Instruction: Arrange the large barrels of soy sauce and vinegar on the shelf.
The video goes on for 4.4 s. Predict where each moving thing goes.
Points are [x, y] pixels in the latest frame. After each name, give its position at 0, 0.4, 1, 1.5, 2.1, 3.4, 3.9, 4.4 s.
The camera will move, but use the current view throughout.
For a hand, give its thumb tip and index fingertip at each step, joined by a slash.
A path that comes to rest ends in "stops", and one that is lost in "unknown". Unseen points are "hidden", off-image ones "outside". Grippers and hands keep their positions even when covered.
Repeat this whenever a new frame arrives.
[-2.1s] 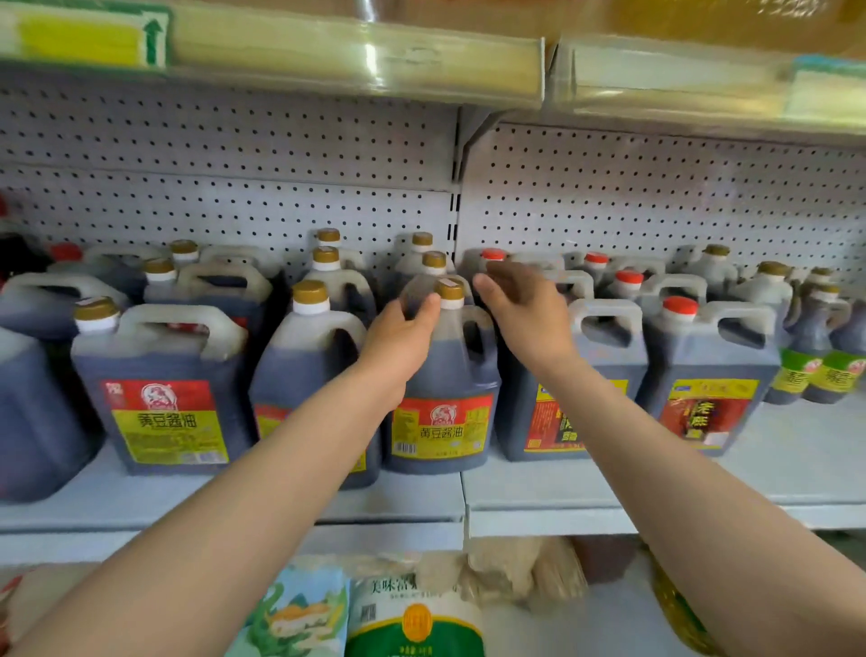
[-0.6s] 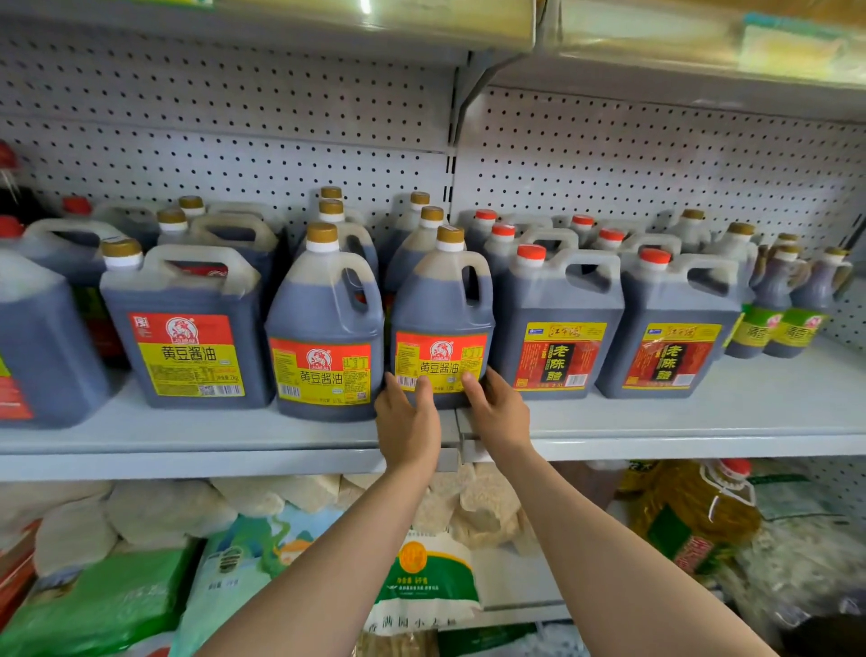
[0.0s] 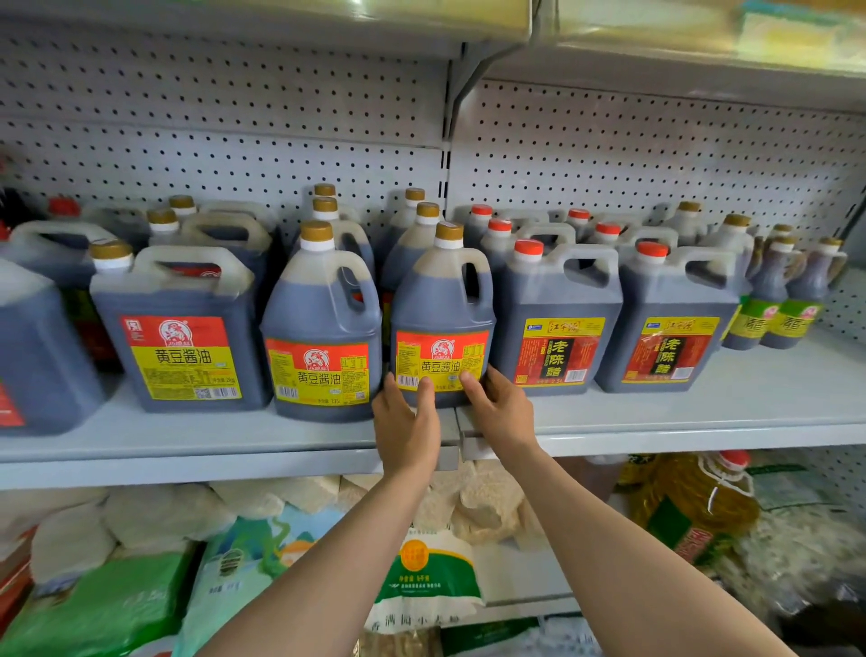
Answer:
left hand: [421, 375]/[384, 369] [409, 382]/[395, 377] [314, 377]/[272, 374] [312, 373]/[274, 373] [309, 376]/[267, 368] [301, 161]/[291, 187] [315, 182]/[309, 209] [316, 183]/[310, 211]
right hand: [463, 370]/[465, 380] [464, 374]/[466, 374] [368, 390]/[378, 401] [367, 382]/[380, 384] [365, 381]/[382, 382] [331, 169]/[355, 184] [327, 192]/[338, 205] [328, 197]/[333, 206]

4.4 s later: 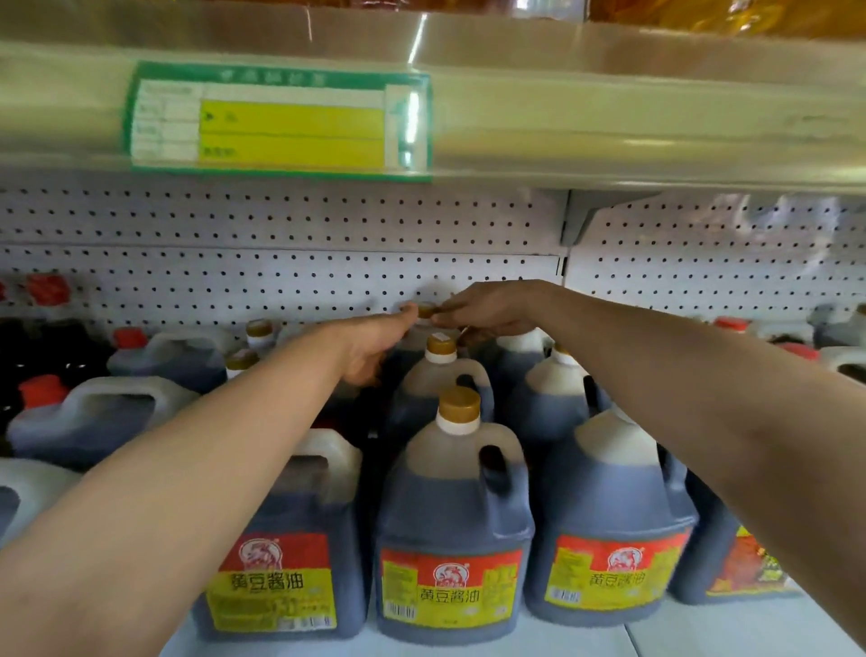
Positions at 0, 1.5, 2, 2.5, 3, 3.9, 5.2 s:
left hand: [420, 307]/[403, 332] [437, 343]/[410, 362] [437, 344]/[406, 361] [439, 340]/[414, 364] [436, 339]/[410, 362] [459, 406]/[452, 413] [462, 458]/[421, 408]
right hand: [432, 322]/[431, 327] [443, 364]/[446, 380] [441, 363]/[444, 376] [444, 365]/[444, 373] [441, 363]/[441, 366] [463, 397]/[462, 397] [498, 563]/[534, 469]

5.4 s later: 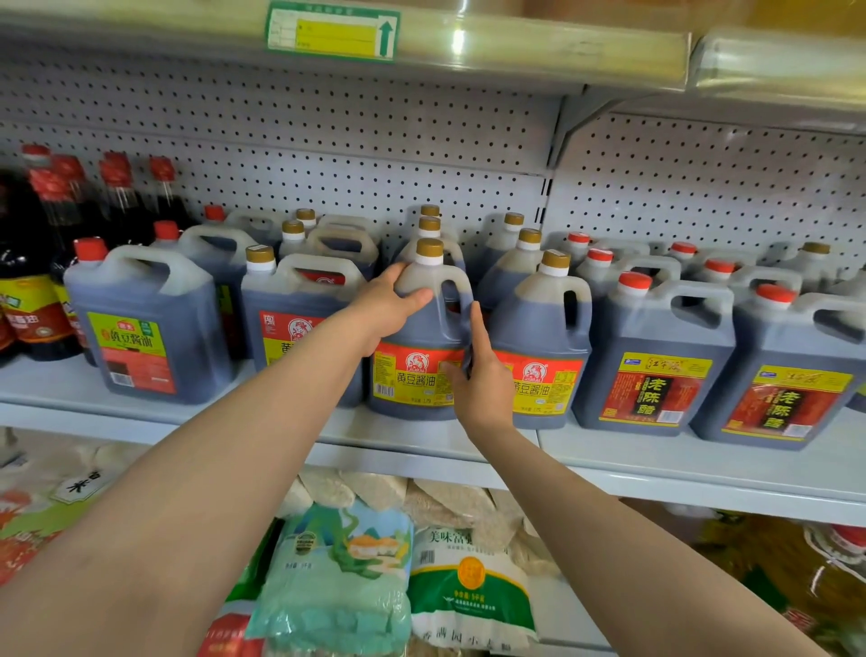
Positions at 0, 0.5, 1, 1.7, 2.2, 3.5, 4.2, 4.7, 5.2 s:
left hand: [429, 282]/[410, 258] [375, 290]/[369, 295] [285, 354]/[252, 339] [271, 361]/[248, 346] [271, 366]/[252, 351] [299, 200]/[294, 212] [305, 223]/[298, 234] [303, 229]/[294, 232] [312, 190]/[296, 200]
right hand: [450, 364]/[480, 305] [427, 352]/[455, 314] [331, 368]/[357, 373] [312, 376]/[361, 356] [300, 365]/[343, 364] [325, 220]/[347, 234] [332, 234]/[361, 253] [327, 239]/[353, 253] [336, 200]/[365, 220]

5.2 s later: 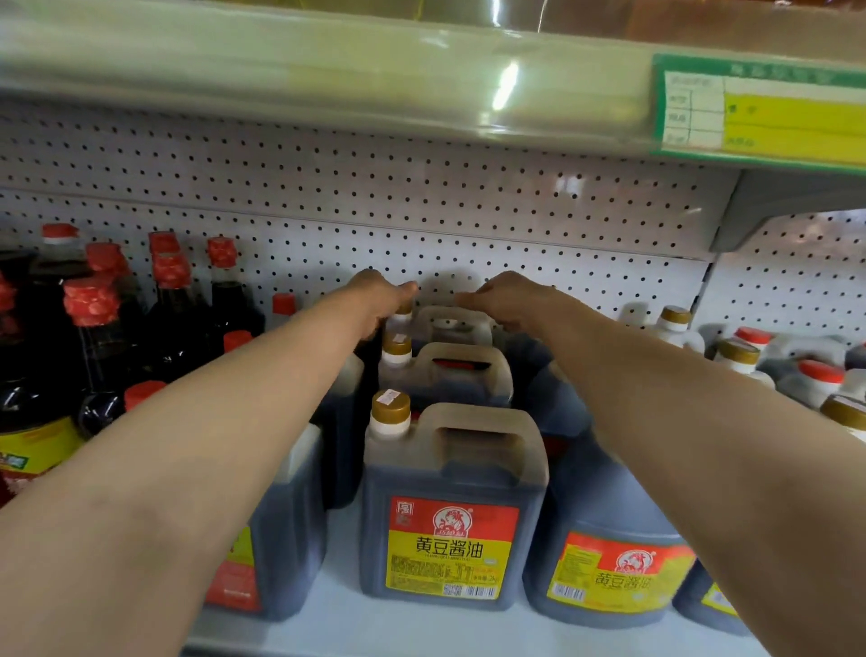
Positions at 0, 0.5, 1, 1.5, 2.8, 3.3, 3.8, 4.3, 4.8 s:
square soy sauce jug with red cap and green label: [264, 522] [264, 522] [264, 522] [264, 522] [264, 522] [264, 522] [264, 522] [264, 522] [235, 497]
left hand: [422, 282]/[390, 289] [418, 305]/[393, 309] [414, 308]/[391, 313] [411, 310]/[392, 315] [427, 327]/[394, 314] [439, 503]/[387, 432] [429, 506]/[391, 440] [201, 590]/[180, 609] [184, 565]/[165, 509]
right hand: [451, 293]/[480, 314] [456, 319]/[478, 320] [456, 320]/[483, 324] [468, 315]/[479, 318] [489, 335]/[506, 347] [467, 452]/[506, 408] [441, 472]/[512, 419] [334, 569]/[381, 526] [283, 618]/[315, 564]

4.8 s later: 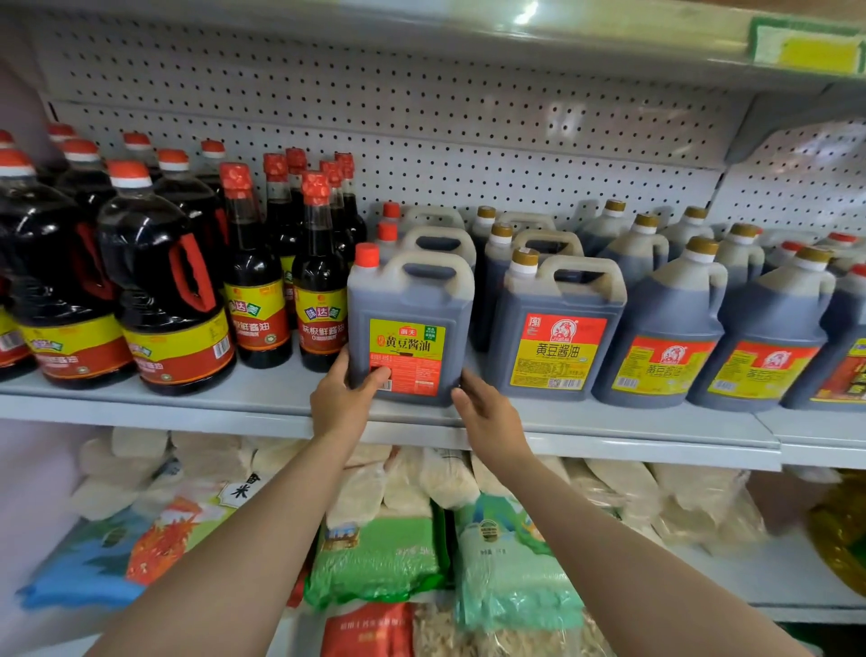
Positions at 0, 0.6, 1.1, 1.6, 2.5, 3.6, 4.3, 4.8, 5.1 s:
square soy sauce jug with red cap and green label: [409, 329] [423, 326] stops
left hand: [387, 368]/[355, 342] [390, 381]/[366, 340] [389, 385]/[362, 344] [389, 381]/[362, 343] [390, 383]/[362, 347] [390, 359]/[371, 332] [372, 191]/[383, 219] [377, 208]/[402, 227] [376, 210]/[393, 228]
right hand: [458, 393]/[463, 371] [465, 395]/[478, 373] [464, 387]/[475, 372] [462, 387]/[474, 373] [462, 388]/[476, 370] [470, 361]/[475, 377] [442, 211]/[448, 219] [427, 235]/[429, 231] [430, 234]/[429, 226]

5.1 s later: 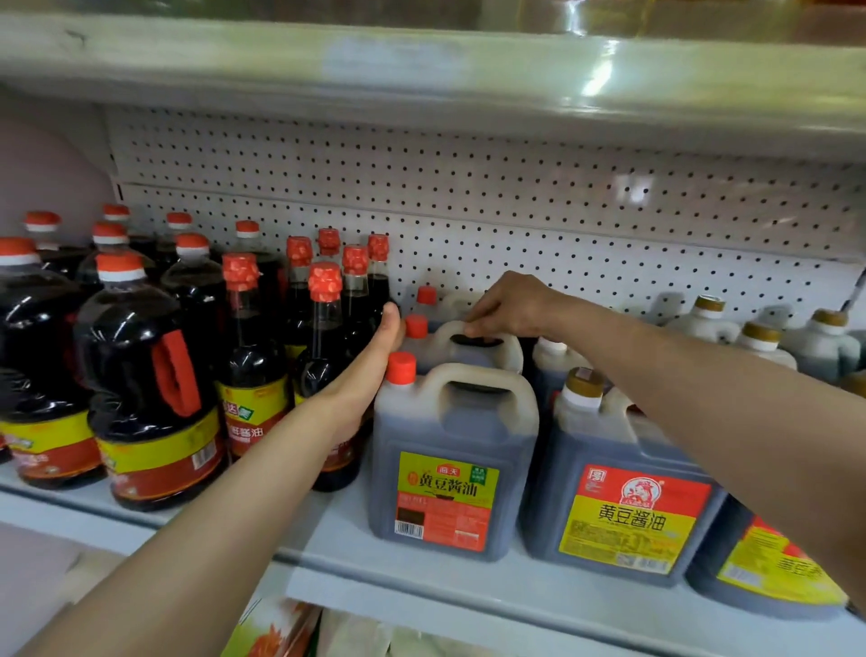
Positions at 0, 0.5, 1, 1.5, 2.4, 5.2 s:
left hand: [394, 308]/[419, 324] [384, 343]/[432, 368] [382, 374]/[410, 373] [388, 378]/[426, 390] [258, 439]/[293, 440] [174, 459]/[224, 442]
right hand: [464, 333]/[464, 321] [501, 269]/[515, 272] [484, 461]/[501, 448] [482, 449]/[499, 450] [356, 538]/[359, 526] [292, 469]/[286, 467]

